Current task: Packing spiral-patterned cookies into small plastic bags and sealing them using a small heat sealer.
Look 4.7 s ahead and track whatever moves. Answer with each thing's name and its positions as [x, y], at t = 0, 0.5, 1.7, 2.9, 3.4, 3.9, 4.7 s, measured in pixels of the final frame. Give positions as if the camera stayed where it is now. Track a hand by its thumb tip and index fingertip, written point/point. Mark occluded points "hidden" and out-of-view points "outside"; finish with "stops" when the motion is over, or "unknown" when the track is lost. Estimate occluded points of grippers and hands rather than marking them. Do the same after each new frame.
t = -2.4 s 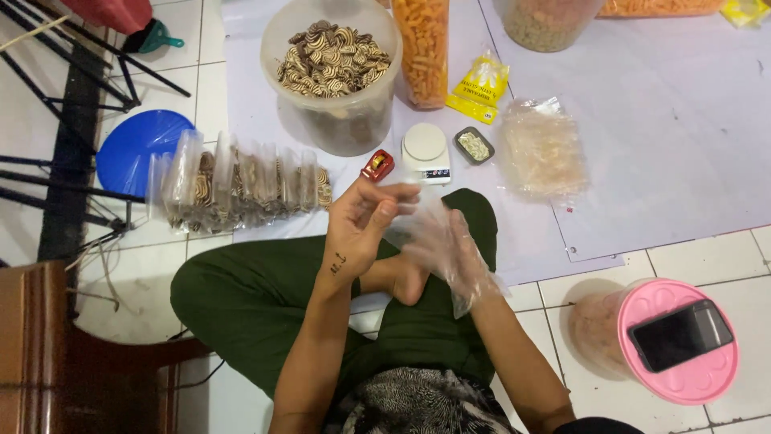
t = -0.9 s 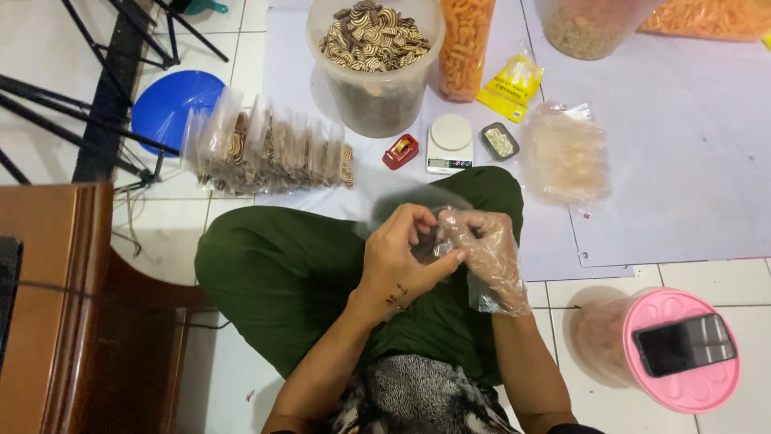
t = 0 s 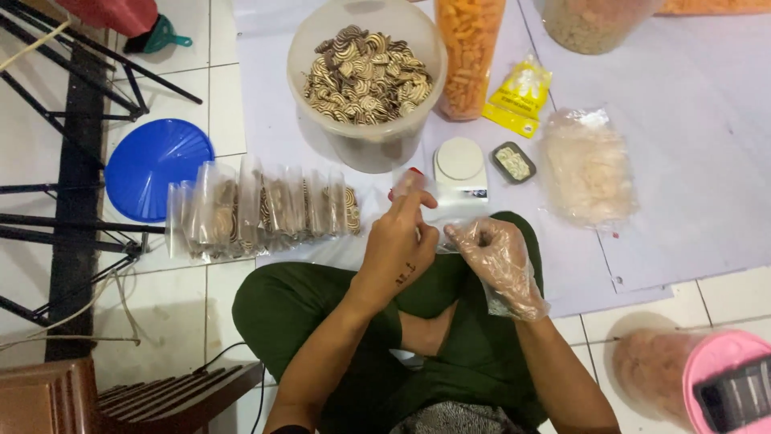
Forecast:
small clear plastic bag: [428, 215] [419, 220] [408, 171] [387, 168] stops
left hand: [422, 228]/[431, 207] [423, 241]/[414, 213] [397, 196]/[397, 186] [378, 192]/[370, 174] [378, 193]/[368, 177] [373, 190]/[365, 175] [373, 186]/[364, 172]
right hand: [447, 227]/[470, 255] [439, 223]/[437, 220] [425, 74]/[420, 59] [438, 79]/[428, 65] [401, 165]/[395, 160] [406, 127]/[403, 129] [424, 103]/[424, 94]

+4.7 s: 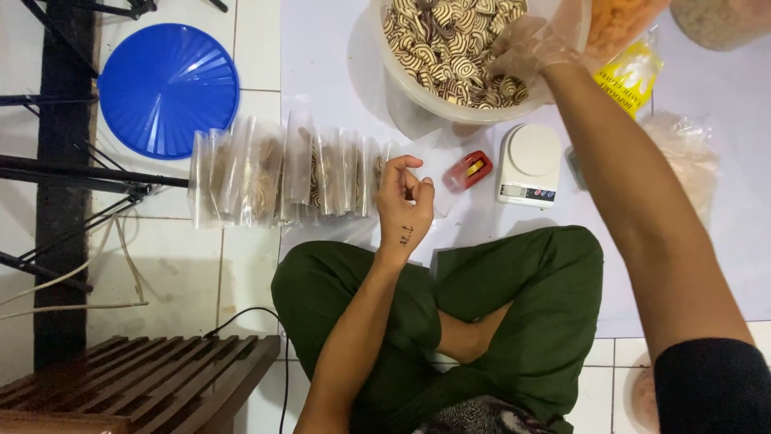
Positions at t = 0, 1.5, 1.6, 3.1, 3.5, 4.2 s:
small clear plastic bag: [446, 171] [451, 195] [449, 195] [442, 178] stops
left hand: [425, 183]/[420, 165] [440, 208]/[445, 181] [444, 212]/[441, 182] [404, 166]/[420, 178] [411, 162]/[424, 171] [406, 158]/[420, 166]
right hand: [490, 73]/[492, 59] [447, 151]/[452, 131] [443, 155]/[442, 145] outside/[515, 4] outside outside

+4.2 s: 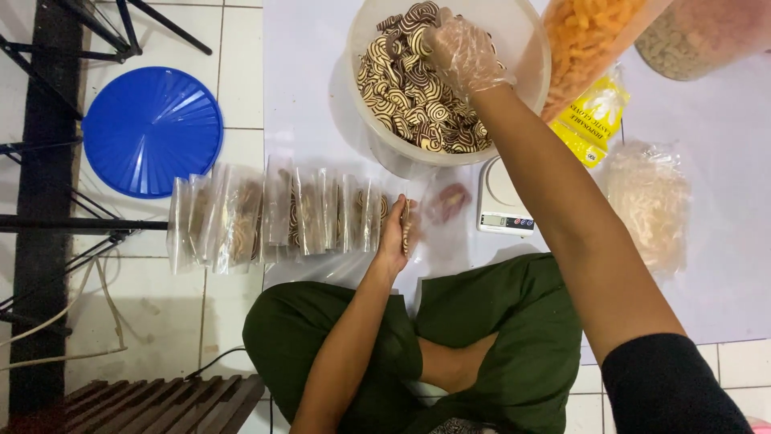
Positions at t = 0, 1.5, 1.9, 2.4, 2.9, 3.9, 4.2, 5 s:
small clear plastic bag: [434, 219] [432, 218] [437, 221] [440, 227] [446, 233] [523, 314] [553, 357] outside
spiral-patterned cookie: [407, 227] [407, 229] [423, 235] [428, 249] [431, 263] [479, 311] [483, 332] outside
round spiral-patterned cookie: hidden [448, 198] [449, 204] [440, 211] [423, 228] [462, 271] [482, 290] [486, 415]
left hand: [399, 198]/[412, 206] [384, 201]/[401, 203] [401, 211]/[412, 216] [413, 225]/[427, 212] [425, 247]/[432, 231] [476, 295]/[484, 281] [475, 303]/[506, 301] [452, 433]/[490, 383]
right hand: [433, 53]/[439, 44] [457, 187]/[474, 202] [451, 194]/[466, 198] [442, 214]/[458, 195] [480, 213]/[491, 204] [611, 374]/[549, 340] outside/[614, 415] outside

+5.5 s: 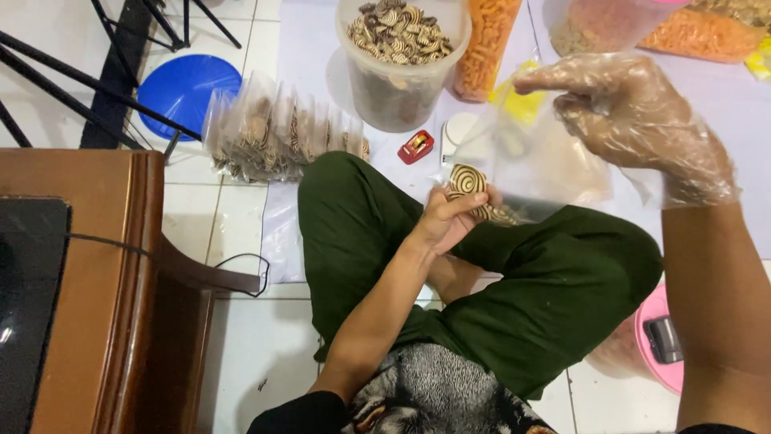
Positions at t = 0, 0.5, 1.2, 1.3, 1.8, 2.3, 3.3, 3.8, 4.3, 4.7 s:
small clear plastic bag: [520, 157] [489, 142] [428, 102] [429, 102] [401, 81] [439, 113] [420, 122] [424, 147] [417, 144] [416, 148]
spiral-patterned cookie: [484, 211] [418, 174] [367, 143] [369, 143] hidden hidden hidden hidden hidden hidden
round spiral-patterned cookie: [466, 182] [422, 149] [370, 120] [373, 122] [361, 118] [408, 139] [401, 158] [409, 147] [406, 146] [404, 153]
left hand: [480, 199]/[489, 189] [444, 175]/[432, 133] [386, 140]/[384, 122] [386, 147]/[387, 125] [334, 100]/[359, 97] [383, 121]/[394, 113] [386, 132]/[400, 145] [386, 127]/[404, 135] [385, 129]/[402, 136] [382, 135]/[399, 143]
right hand: [572, 109]/[528, 86] [537, 85]/[542, 76] [450, 48]/[437, 30] [450, 48]/[434, 34] [418, 21]/[410, 9] [455, 51]/[446, 31] [441, 57]/[426, 43] [442, 52]/[432, 43] [443, 65]/[447, 62] [431, 77]/[433, 67]

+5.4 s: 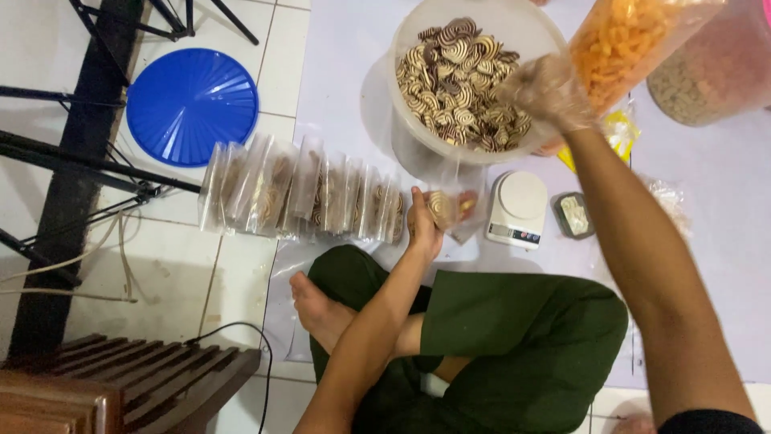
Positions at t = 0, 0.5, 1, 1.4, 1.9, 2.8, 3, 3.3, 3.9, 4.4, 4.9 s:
small clear plastic bag: [455, 203] [454, 201] [472, 213] [488, 214] [546, 205] [527, 206] [527, 206] [527, 206] [527, 206] [527, 206] [533, 223]
round spiral-patterned cookie: [438, 206] [433, 203] [454, 216] [462, 217] [525, 210] [517, 197] [517, 197] [517, 197] [517, 197] [517, 197] [519, 213]
spiral-patterned cookie: [506, 92] [482, 177] [471, 242] [480, 244] [507, 221] [544, 190] [544, 190] [544, 190] [544, 190] [544, 190] hidden
left hand: [413, 190]/[436, 194] [404, 193]/[429, 192] [449, 225]/[459, 212] [456, 232]/[465, 202] [443, 218]/[452, 213] [443, 220]/[445, 215] [443, 222]/[446, 217] [448, 226]/[448, 222] [448, 230]/[446, 225] [449, 233]/[448, 229] [461, 238]/[457, 229]
right hand: [503, 94]/[509, 93] [492, 186]/[491, 177] [478, 191]/[481, 181] [521, 189]/[507, 173] [606, 194]/[573, 187] [551, 243]/[534, 225] [552, 256]/[535, 237] [562, 260]/[536, 231] [544, 270]/[521, 245] [545, 277]/[524, 246] [558, 233]/[553, 217]

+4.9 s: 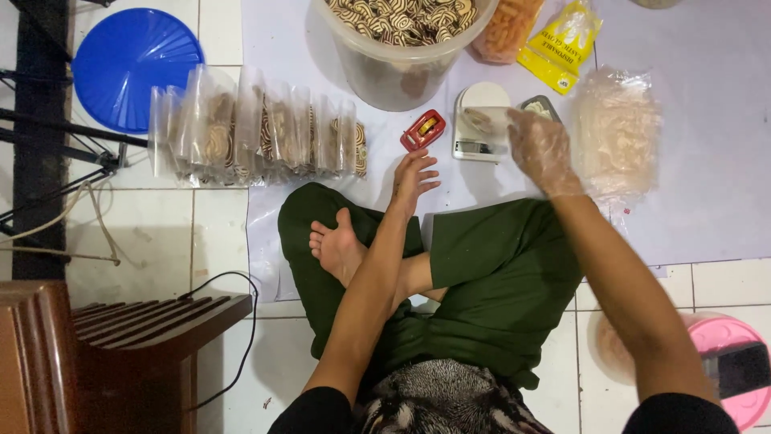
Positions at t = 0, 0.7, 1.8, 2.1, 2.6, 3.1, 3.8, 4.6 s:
small clear plastic bag: [492, 125] [443, 144] [464, 150] [456, 150] [433, 147] [429, 150] [488, 92] [484, 95]
round spiral-patterned cookie: [477, 119] [422, 149] [428, 150] [424, 154] [409, 157] [407, 154] [478, 91] [481, 91]
small spiral-patterned cookie: hidden hidden hidden outside [449, 103] hidden hidden hidden
left hand: [427, 157]/[425, 152] [404, 144]/[424, 141] [412, 130]/[430, 134] [407, 134]/[427, 136] [390, 135]/[413, 135] [387, 137]/[411, 134] [393, 144]/[412, 144] [393, 140]/[410, 144]
right hand: [514, 127]/[507, 111] [490, 143]/[455, 99] outside outside [469, 112]/[457, 106] [457, 114]/[464, 100] [510, 68]/[517, 75] [497, 139]/[500, 122]

